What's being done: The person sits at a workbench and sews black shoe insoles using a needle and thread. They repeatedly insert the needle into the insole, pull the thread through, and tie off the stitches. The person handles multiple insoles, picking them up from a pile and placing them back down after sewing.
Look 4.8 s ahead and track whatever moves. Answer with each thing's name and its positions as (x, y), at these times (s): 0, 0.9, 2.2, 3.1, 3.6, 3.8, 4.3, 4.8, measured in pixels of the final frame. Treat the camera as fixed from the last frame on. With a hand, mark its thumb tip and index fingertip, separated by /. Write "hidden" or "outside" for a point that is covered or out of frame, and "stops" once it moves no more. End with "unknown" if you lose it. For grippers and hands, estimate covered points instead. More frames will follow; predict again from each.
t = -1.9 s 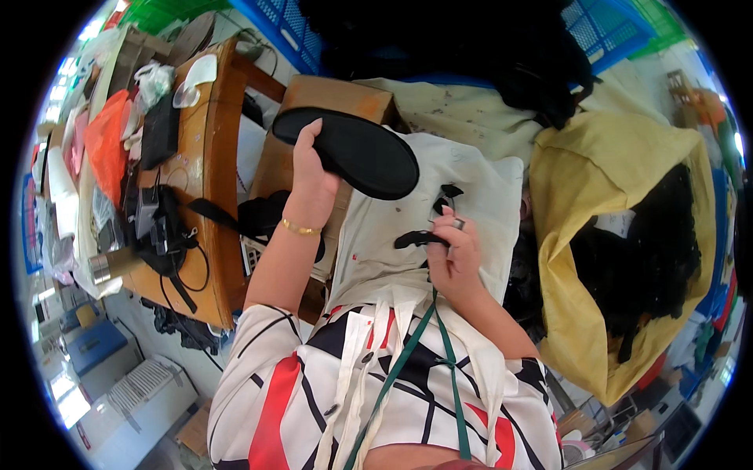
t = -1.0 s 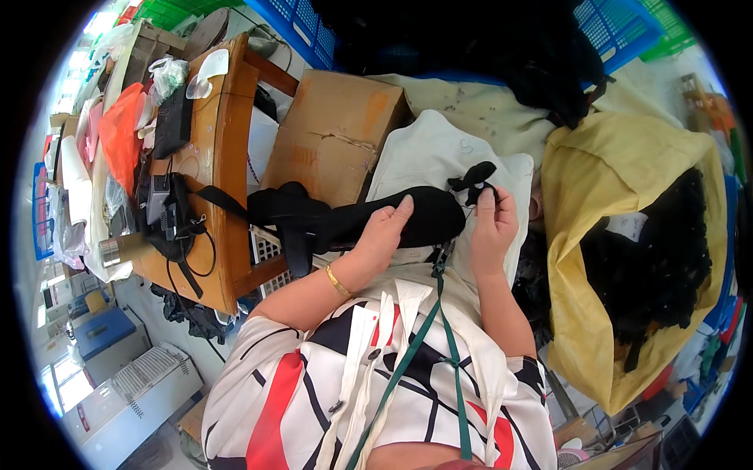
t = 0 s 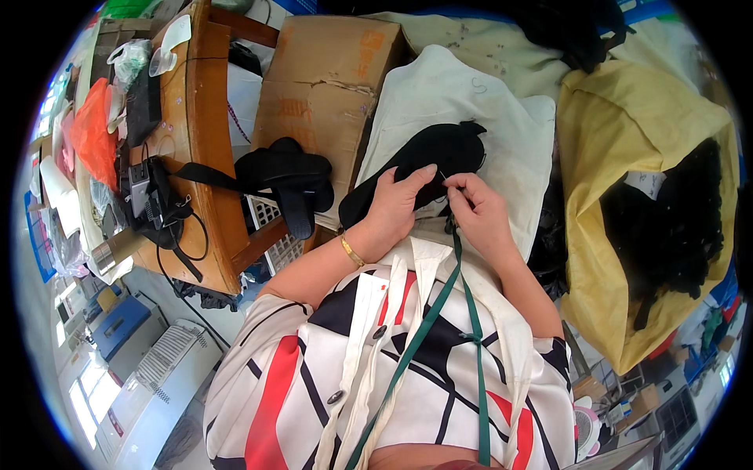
black fabric shoe: (412, 168) (413, 169) (461, 161) stops
small black bow with rhinestone: (471, 128) (471, 128) (466, 157) (453, 185) (454, 188) (454, 188) (466, 197) (470, 202)
needle with black thread: (444, 176) (443, 178) (508, 188) (545, 192) (464, 194) (464, 195) (468, 204) (476, 205)
left hand: (432, 169)/(427, 162) (430, 168)/(427, 165) (486, 172)/(478, 158) (456, 183)/(454, 185) (453, 179)/(456, 185) (453, 179)/(456, 185) (463, 198)/(459, 194) (471, 205)/(465, 200)
right hand: (452, 194)/(448, 186) (451, 192)/(448, 183) (520, 181)/(512, 186) (549, 203)/(546, 196) (472, 209)/(468, 199) (473, 209)/(469, 199) (470, 211)/(466, 212) (471, 207)/(471, 209)

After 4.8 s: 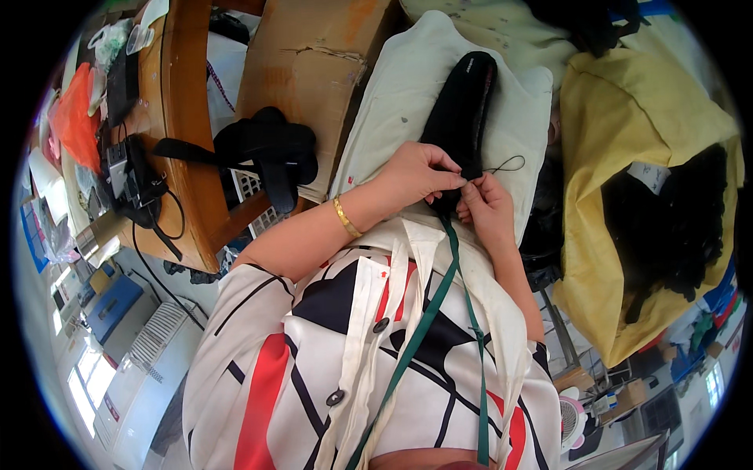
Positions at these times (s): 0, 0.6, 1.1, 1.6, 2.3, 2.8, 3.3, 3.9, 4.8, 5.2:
small black bow with rhinestone: (462, 177) (460, 178) (444, 169) (450, 190) (441, 189) (444, 187) (442, 186) (442, 183) stops
needle with black thread: (468, 181) (475, 143) (451, 170) (494, 165) (534, 175) (448, 181) (445, 178) (427, 170) (448, 174) (447, 180)
left hand: (462, 180)/(456, 175) (457, 180)/(456, 174) (443, 175)/(444, 167) (444, 192)/(448, 182) (429, 193)/(440, 186) (430, 194)/(441, 188) (431, 197)/(441, 188) (428, 194)/(438, 186) (432, 185)/(437, 173) (429, 185)/(433, 175)
right hand: (463, 183)/(463, 185) (489, 160)/(483, 145) (461, 168)/(462, 165) (510, 159)/(500, 165) (539, 188)/(538, 179) (465, 192)/(459, 181) (457, 185)/(455, 176) (442, 170)/(445, 166) (462, 184)/(459, 177) (464, 198)/(455, 183)

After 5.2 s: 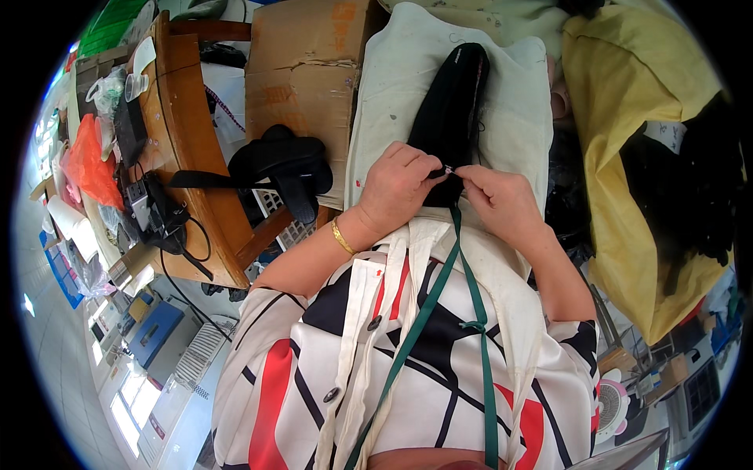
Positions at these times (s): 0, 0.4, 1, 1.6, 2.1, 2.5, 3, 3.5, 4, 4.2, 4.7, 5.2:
black fabric shoe: (448, 122) (448, 122) (448, 122) (448, 113) (447, 123) (447, 122) (449, 114) (380, 101) (409, 127) (403, 127) (407, 126) (408, 123)
small black bow with rhinestone: (446, 170) (446, 170) (445, 172) (447, 173) (449, 174) (449, 168) (395, 169) (385, 129) (371, 83) (397, 94) (401, 97) (389, 89)
needle with black thread: (453, 169) (452, 168) (442, 163) (422, 154) (601, 24) (621, 20) (606, 74) (598, 82) (479, 77) (411, 75) (411, 70) (432, 89)
left hand: (436, 177)/(437, 167) (435, 178)/(440, 168) (430, 186)/(440, 170) (431, 185)/(442, 174) (436, 183)/(442, 170) (440, 170)/(435, 160) (418, 173)/(401, 162) (326, 41)/(358, 28) (389, 84)/(371, 83) (395, 104)/(381, 95) (398, 108)/(387, 105) (379, 80)/(384, 94)
right hand: (473, 185)/(462, 171) (466, 183)/(462, 175) (453, 168)/(457, 161) (430, 148)/(436, 146) (622, 40)/(592, 25) (651, 50)/(626, 19) (672, 114)/(661, 85) (670, 127)/(649, 97) (488, 85)/(489, 72) (419, 95)/(414, 72) (411, 103)/(418, 94) (434, 96)/(450, 96)

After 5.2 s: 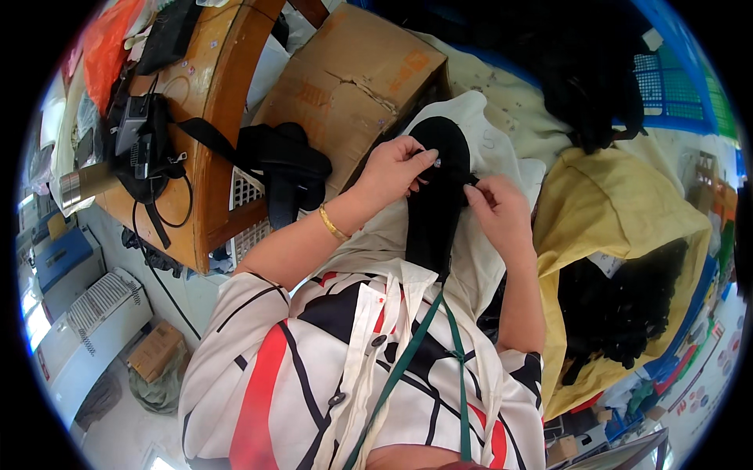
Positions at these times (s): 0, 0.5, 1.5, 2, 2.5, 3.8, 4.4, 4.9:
needle with black thread: (471, 183) (467, 194) (496, 231) (461, 350) (437, 173) (436, 171) (435, 156) (474, 129)
left hand: (435, 153)/(428, 163) (434, 151)/(428, 162) (430, 159)/(426, 155) (450, 165)/(425, 152) (429, 161)/(423, 158) (428, 156)/(422, 162) (430, 156)/(426, 162) (434, 158)/(423, 164)
right hand: (470, 190)/(480, 194) (469, 196)/(476, 205) (501, 246)/(498, 242) (487, 345)/(476, 340) (443, 191)/(442, 187) (444, 182)/(446, 180) (442, 169)/(448, 163) (472, 132)/(462, 139)

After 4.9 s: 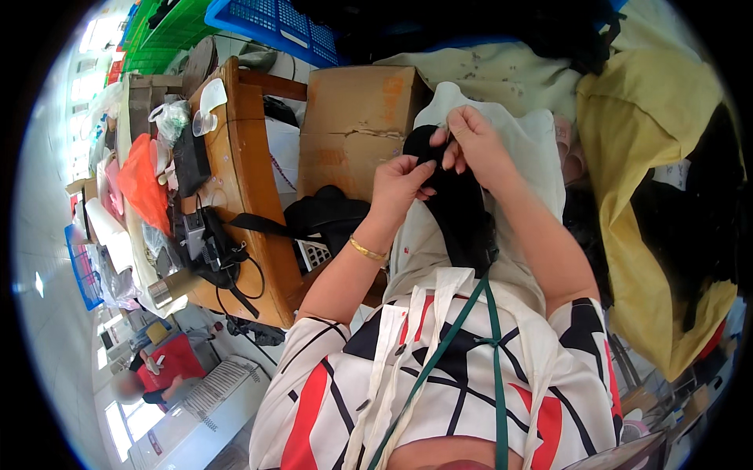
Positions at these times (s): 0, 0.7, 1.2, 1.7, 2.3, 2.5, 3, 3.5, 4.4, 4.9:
black fabric shoe: (455, 202) (458, 199) (460, 206) (456, 177) (467, 248) (466, 247) (472, 248) (468, 248) (473, 245) (476, 243)
small black bow with rhinestone: (431, 167) (420, 166) (436, 170) (451, 144) (485, 194) (494, 210) (492, 221) (485, 211) stops
needle with black thread: (448, 119) (469, 140) (443, 132) (453, 147) (513, 237) (523, 227) (558, 235) (489, 219) (590, 200) (561, 205)
left hand: (432, 162)/(428, 171) (429, 160)/(421, 156) (440, 182)/(432, 159) (445, 152)/(447, 130) (477, 215)/(494, 204) (485, 205)/(484, 199) (488, 217)/(484, 226) (480, 219)/(474, 225) (483, 219)/(460, 222) (491, 223)/(477, 204)
right hand: (447, 123)/(444, 133) (477, 152)/(466, 137) (467, 108)/(454, 125) (477, 146)/(466, 171) (530, 233)/(521, 241) (532, 234)/(527, 237) (556, 250)/(554, 242) (502, 222)/(501, 220) (590, 204)/(587, 204) (619, 315)/(610, 322)

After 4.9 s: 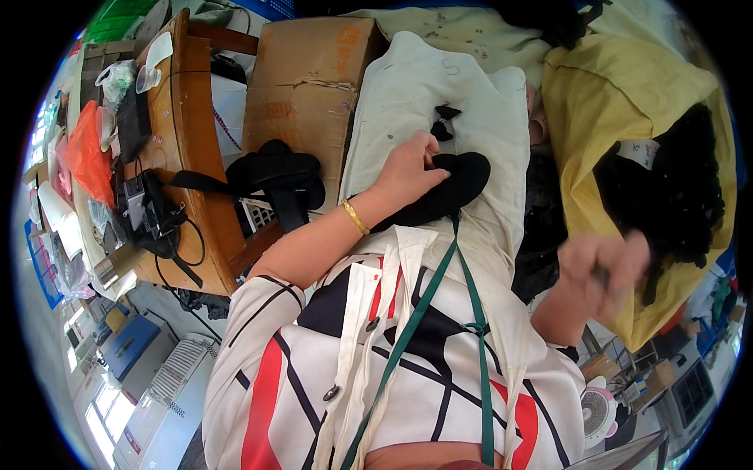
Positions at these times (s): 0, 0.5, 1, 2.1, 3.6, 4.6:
needle with black thread: (523, 161) (486, 165) (445, 170) hidden hidden hidden
small black thread snips: (445, 203) (445, 203) (445, 203) (445, 203) (476, 173) (459, 174)
left hand: (446, 175)/(432, 155) (451, 181)/(442, 186) (436, 166)/(432, 168) (438, 170)/(435, 166) (439, 156)/(436, 161) (438, 159)/(435, 162)
right hand: (599, 273)/(589, 280) (508, 308)/(502, 309) (459, 173)/(461, 172) (528, 135)/(528, 135) (485, 185)/(487, 172) (462, 184)/(473, 180)

